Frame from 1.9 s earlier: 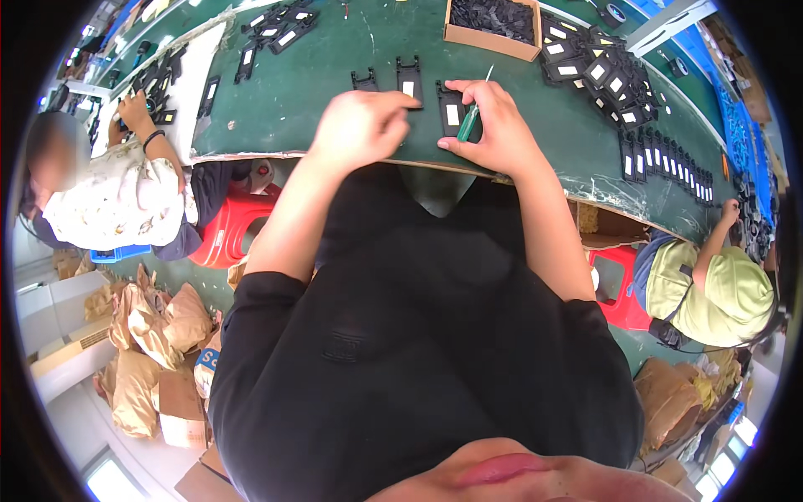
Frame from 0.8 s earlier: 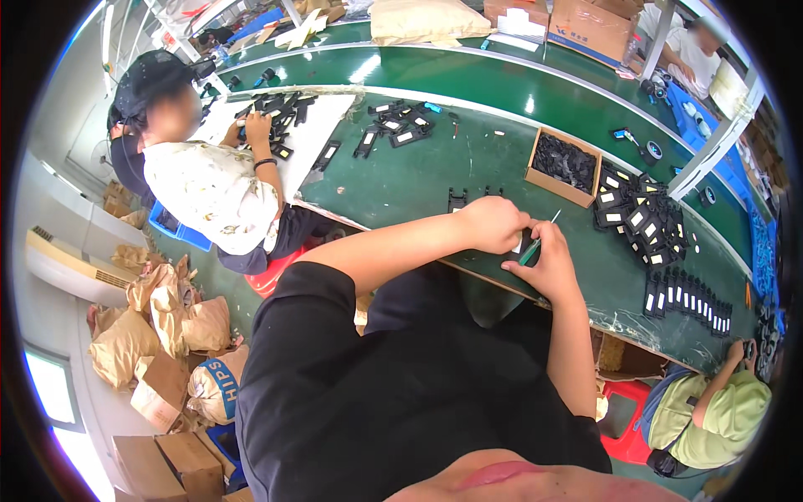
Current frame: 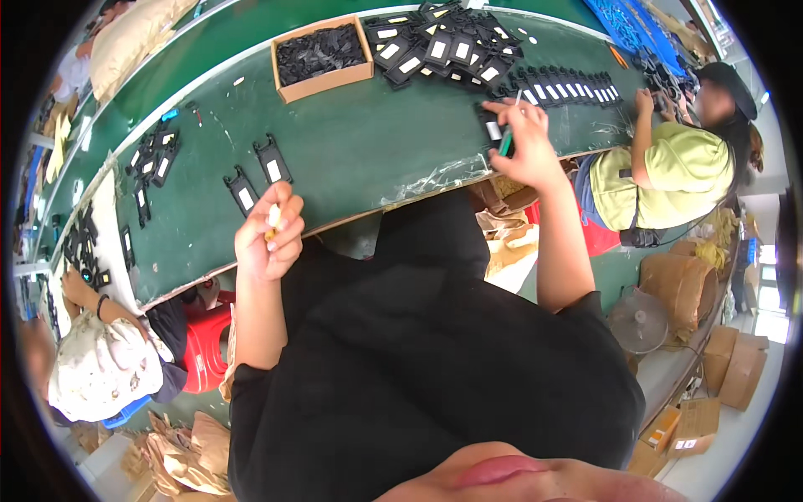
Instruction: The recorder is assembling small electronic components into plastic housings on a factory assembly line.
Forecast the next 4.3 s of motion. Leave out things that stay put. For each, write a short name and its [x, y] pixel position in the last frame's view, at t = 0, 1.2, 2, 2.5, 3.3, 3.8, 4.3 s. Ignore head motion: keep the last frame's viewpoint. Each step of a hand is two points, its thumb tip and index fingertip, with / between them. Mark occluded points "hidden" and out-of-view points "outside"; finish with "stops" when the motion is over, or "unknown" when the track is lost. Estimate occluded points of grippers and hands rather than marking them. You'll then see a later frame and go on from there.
green-handled screwdriver: [508, 136] [299, 159] [300, 161] [336, 172] [448, 154] [368, 162] [261, 181]
black plastic housing with label: [271, 163] [299, 164] [305, 165] [326, 173] [435, 147] [516, 116] [516, 116]
wad of yellow peeled backing papers: [272, 222] [287, 183] hidden hidden [235, 216] [202, 268] hidden
left hand: [269, 218]/[280, 200] [278, 191]/[272, 192] [283, 194]/[275, 183] [251, 166]/[251, 167] [228, 190]/[236, 196] [192, 243]/[197, 234] [197, 218]/[216, 221]
right hand: [501, 149]/[507, 124] [293, 196]/[289, 153] [290, 199]/[280, 153] [327, 201]/[334, 165] [438, 172]/[434, 142] [359, 178]/[337, 152] [262, 214]/[253, 177]

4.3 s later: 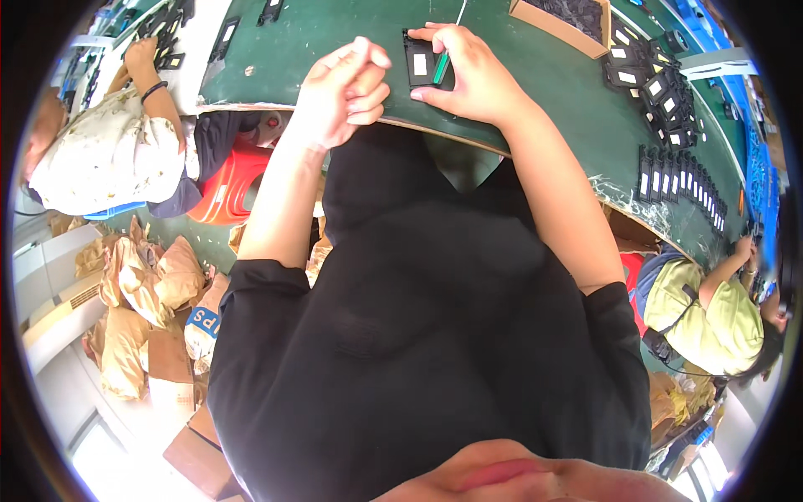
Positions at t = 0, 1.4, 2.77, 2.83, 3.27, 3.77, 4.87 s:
green-handled screwdriver: [444, 60] [436, 59] [665, 180] [668, 181] [694, 258] [654, 311] [641, 173]
black plastic housing with label: [420, 60] [421, 68] [666, 172] [667, 172] [671, 186] stops
wad of yellow peeled backing papers: hidden hidden [471, 66] [476, 71] [570, 228] hidden hidden
left hand: [361, 44]/[384, 61] [405, 63]/[400, 57] [486, 25]/[478, 51] [492, 29]/[482, 54] [595, 219]/[576, 225] [615, 192]/[616, 188] [613, 180]/[614, 182]
right hand: [417, 90]/[442, 50] [418, 88]/[431, 49] [660, 182]/[671, 175] [663, 184]/[674, 178] [695, 232]/[696, 251] [654, 277]/[653, 292] [637, 148]/[646, 172]

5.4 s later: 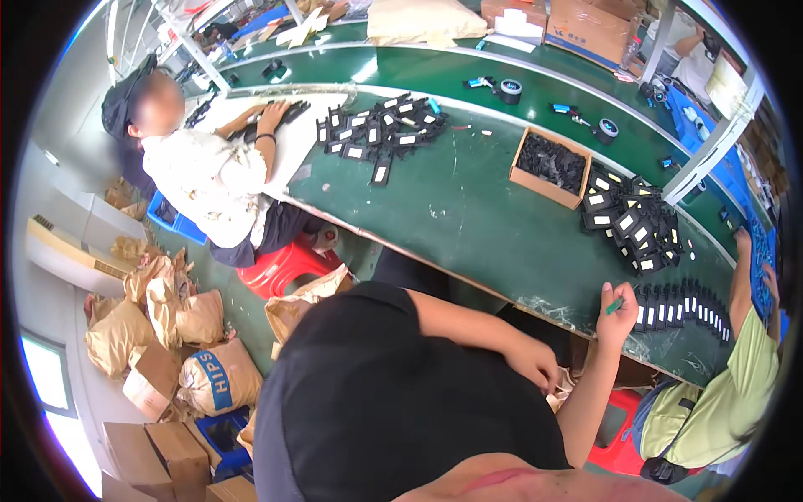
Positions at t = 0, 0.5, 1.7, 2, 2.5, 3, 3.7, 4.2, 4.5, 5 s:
green-handled screwdriver: [616, 305] [612, 293] [519, 286] stops
black plastic housing with label: [380, 171] [377, 171] [514, 254] stops
black plastic housing with label: hidden hidden [447, 218] [500, 248] stops
black plastic housing with label: hidden hidden hidden hidden [405, 146] [460, 226] [477, 237] stops
black plastic housing with label: hidden hidden hidden hidden hidden [404, 178] [404, 178] [433, 220] [461, 235] [468, 232]
left hand: [545, 386]/[547, 390] [395, 209]/[382, 180] [443, 250]/[450, 230] [475, 259]/[495, 247] [401, 170]/[407, 147] [463, 255]/[467, 239] [425, 212]/[437, 197] [433, 233]/[433, 220] [458, 249]/[466, 242] [474, 262]/[489, 243]
right hand: [606, 280]/[613, 301] [603, 274]/[611, 293] [508, 277]/[518, 272] [509, 277]/[518, 270] [511, 277]/[520, 271] [510, 277]/[519, 272] stops

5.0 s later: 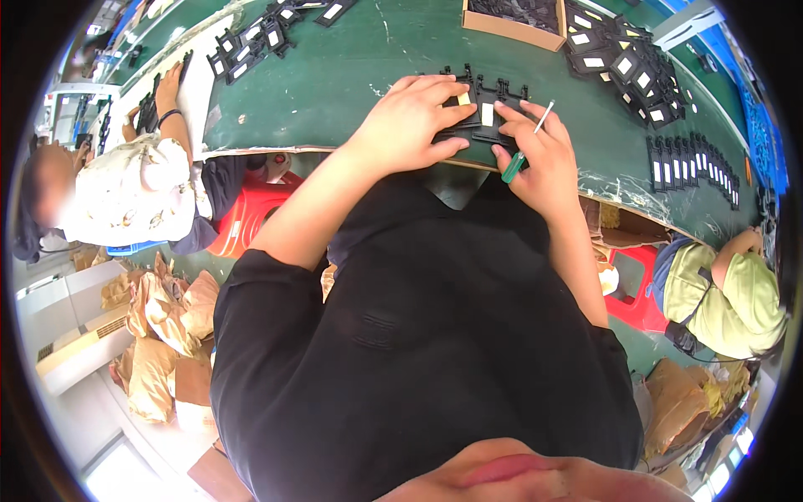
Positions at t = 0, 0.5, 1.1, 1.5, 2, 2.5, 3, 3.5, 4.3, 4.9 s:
green-handled screwdriver: [518, 159] [520, 162] [585, 154] stops
black plastic housing with label: hidden hidden [335, 6] [404, 89] [420, 103] stops
black plastic housing with label: hidden hidden hidden hidden hidden [351, 52] [393, 104] stops
black plastic housing with label: hidden hidden hidden hidden outside outside outside outside [373, 101] [371, 107]
left hand: [458, 134]/[471, 108] [463, 147]/[471, 120] [355, 44]/[338, 21] [402, 132]/[413, 106] [344, 31]/[351, 10] [349, 81]/[354, 73] [382, 139]/[390, 133] [340, 9]/outside [369, 136]/[376, 124] [305, 38]/[292, 15]
right hand: [503, 147]/[511, 135] [504, 149]/[510, 138] [572, 137]/[578, 132] stops

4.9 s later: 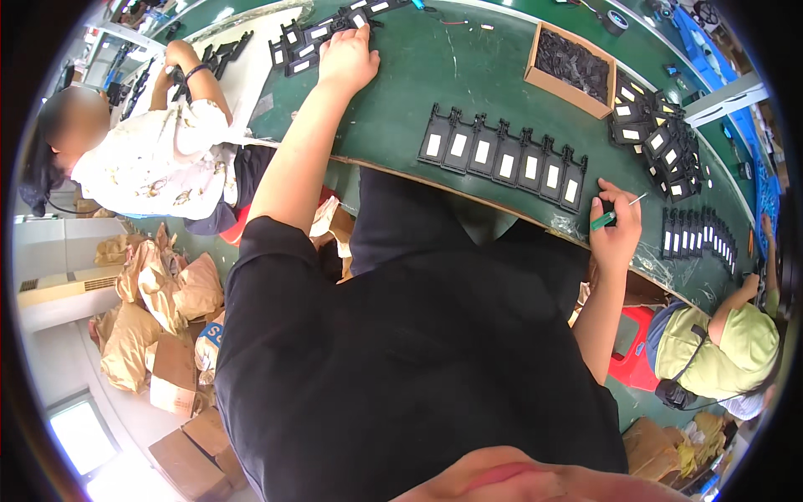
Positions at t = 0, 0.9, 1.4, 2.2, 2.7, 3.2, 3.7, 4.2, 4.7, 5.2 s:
black plastic housing with label: [572, 184] [572, 184] [572, 184] [572, 184] [572, 184] [572, 184] [572, 184] [572, 184] [575, 186] [601, 176]
black plastic housing with label: [351, 28] [398, 127] [407, 138] [448, 127] stops
black plastic housing with label: hidden hidden hidden hidden [336, 93] [390, 122] [429, 126] stops
black plastic housing with label: hidden hidden hidden hidden hidden [318, 104] [318, 102] [324, 111] [370, 122] [405, 109]
left hand: [372, 52]/[364, 25] [377, 132]/[401, 112] [396, 142]/[398, 120] [357, 68]/[340, 50] [325, 109]/[323, 98] [384, 135]/[388, 120] [307, 112]/[316, 67] [325, 114]/[326, 103] [373, 129]/[375, 113] [405, 121]/[400, 107]

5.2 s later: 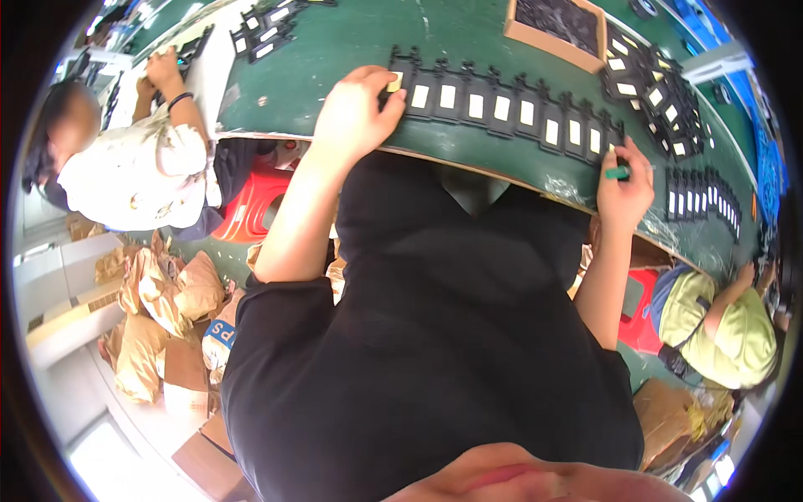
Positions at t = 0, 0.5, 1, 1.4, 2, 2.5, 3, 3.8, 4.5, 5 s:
green-handled screwdriver: [619, 173] [620, 176] [618, 176] [621, 178] [623, 181] [632, 192] [691, 175] [588, 17] [572, 62] [625, 96]
black plastic housing with label: hidden [273, 45] [303, 70] [326, 81] [378, 75] hidden hidden hidden hidden hidden
handful of small black pads: hidden hidden hidden hidden hidden hidden hidden [581, 26] [546, 62] [552, 74]
left hand: [398, 91]/[391, 77] [258, 55]/[264, 36] [296, 79]/[291, 72] [317, 76]/[309, 78] [371, 67]/[362, 70] [510, 9]/[517, 12] [543, 16]/[554, 32] [527, 2]/[541, 22] [545, 36]/[564, 45] [561, 47]/[591, 69]
right hand: [612, 155]/[619, 148] [612, 156]/[618, 151] [610, 161]/[617, 153] [613, 162]/[622, 156] [615, 162]/[622, 158] [630, 162]/[638, 146] [672, 141]/[674, 123] [576, 24]/[586, 21] [556, 59]/[547, 40] [591, 81]/[586, 70]

